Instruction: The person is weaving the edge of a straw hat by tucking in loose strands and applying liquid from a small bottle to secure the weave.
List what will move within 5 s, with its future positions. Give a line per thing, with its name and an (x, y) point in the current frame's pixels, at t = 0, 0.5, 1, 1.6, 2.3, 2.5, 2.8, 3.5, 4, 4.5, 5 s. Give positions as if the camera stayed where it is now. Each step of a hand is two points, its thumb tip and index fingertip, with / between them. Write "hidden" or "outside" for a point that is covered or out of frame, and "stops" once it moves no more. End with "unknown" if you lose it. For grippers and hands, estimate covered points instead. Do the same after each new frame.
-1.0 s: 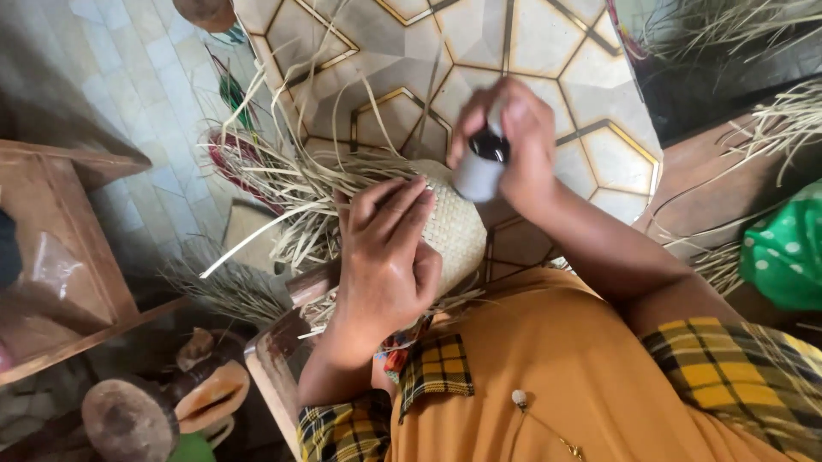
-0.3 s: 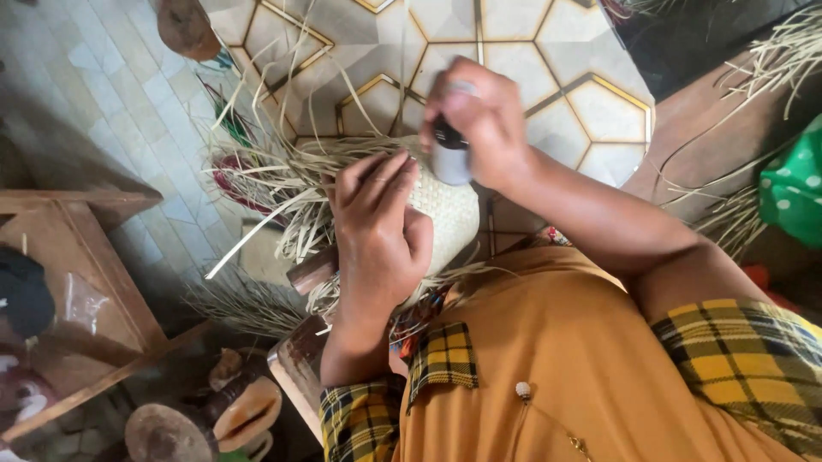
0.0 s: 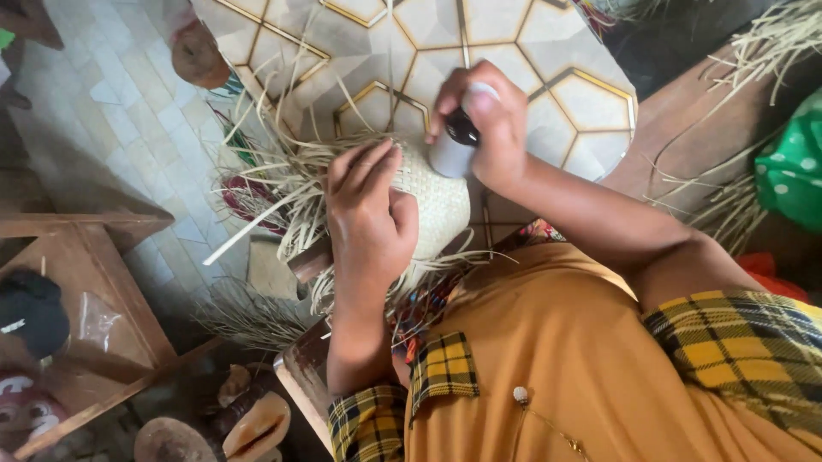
small dark bottle with grey label: (459, 136) (433, 124) (428, 113) (426, 130) (497, 172) (483, 172) (467, 143) (492, 191) (503, 201) (459, 153) (467, 170)
partly woven straw hat: (392, 208) (399, 204) (400, 195) (393, 191) (400, 196) (400, 195) (397, 197) (379, 189) stops
left hand: (386, 191)/(397, 147) (389, 187)/(404, 143) (391, 186)/(404, 139) (392, 181)/(405, 142) (393, 187)/(408, 150) (395, 185)/(408, 149) (393, 185)/(411, 150) (352, 176)/(378, 149) (351, 179)/(374, 149) (344, 172)/(368, 148) (346, 171)/(368, 148)
right hand: (474, 92)/(450, 110) (443, 76)/(422, 100) (432, 63)/(415, 91) (444, 93)/(410, 115) (522, 154)/(473, 155) (508, 163)/(459, 162) (496, 118)/(445, 128) (536, 195)/(497, 198) (530, 205)/(494, 204) (480, 127)/(452, 147) (492, 147)/(463, 163)

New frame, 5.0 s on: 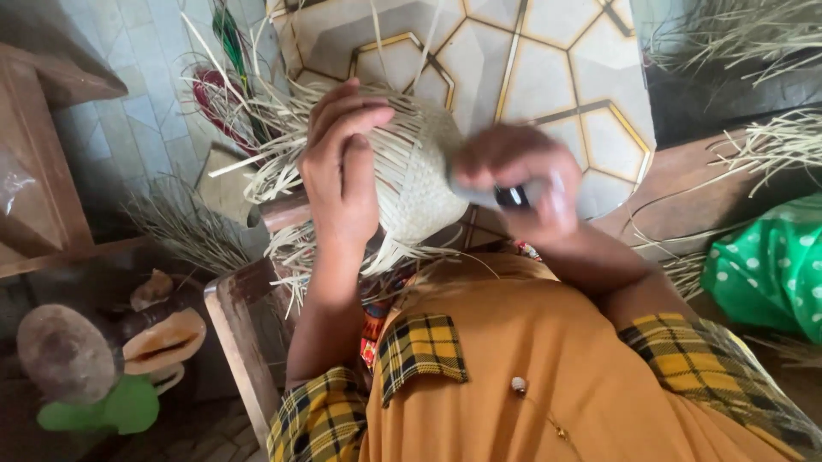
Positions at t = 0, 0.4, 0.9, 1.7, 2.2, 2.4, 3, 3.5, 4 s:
small dark bottle with grey label: (501, 191) (465, 154) (470, 177) (485, 234) (475, 226) (475, 238) (441, 235) (458, 248) (481, 251)
partly woven straw hat: (388, 171) (384, 176) (379, 171) (380, 174) (372, 174) (377, 171) (376, 167) (373, 180) (381, 190)
left hand: (359, 132)/(392, 115) (358, 135)/(390, 119) (355, 135)/(389, 118) (351, 136)/(384, 117) (342, 135)/(377, 119) (346, 134)/(379, 118) (345, 131)/(376, 120) (336, 137)/(351, 108) (345, 136)/(318, 88)
right hand: (539, 179)/(499, 181) (506, 129)/(465, 142) (482, 174)/(462, 175) (507, 242)/(478, 241) (507, 237)/(472, 231) (494, 268)/(469, 252) (487, 268)/(443, 251) (503, 275)/(464, 258) (530, 267)/(484, 253)

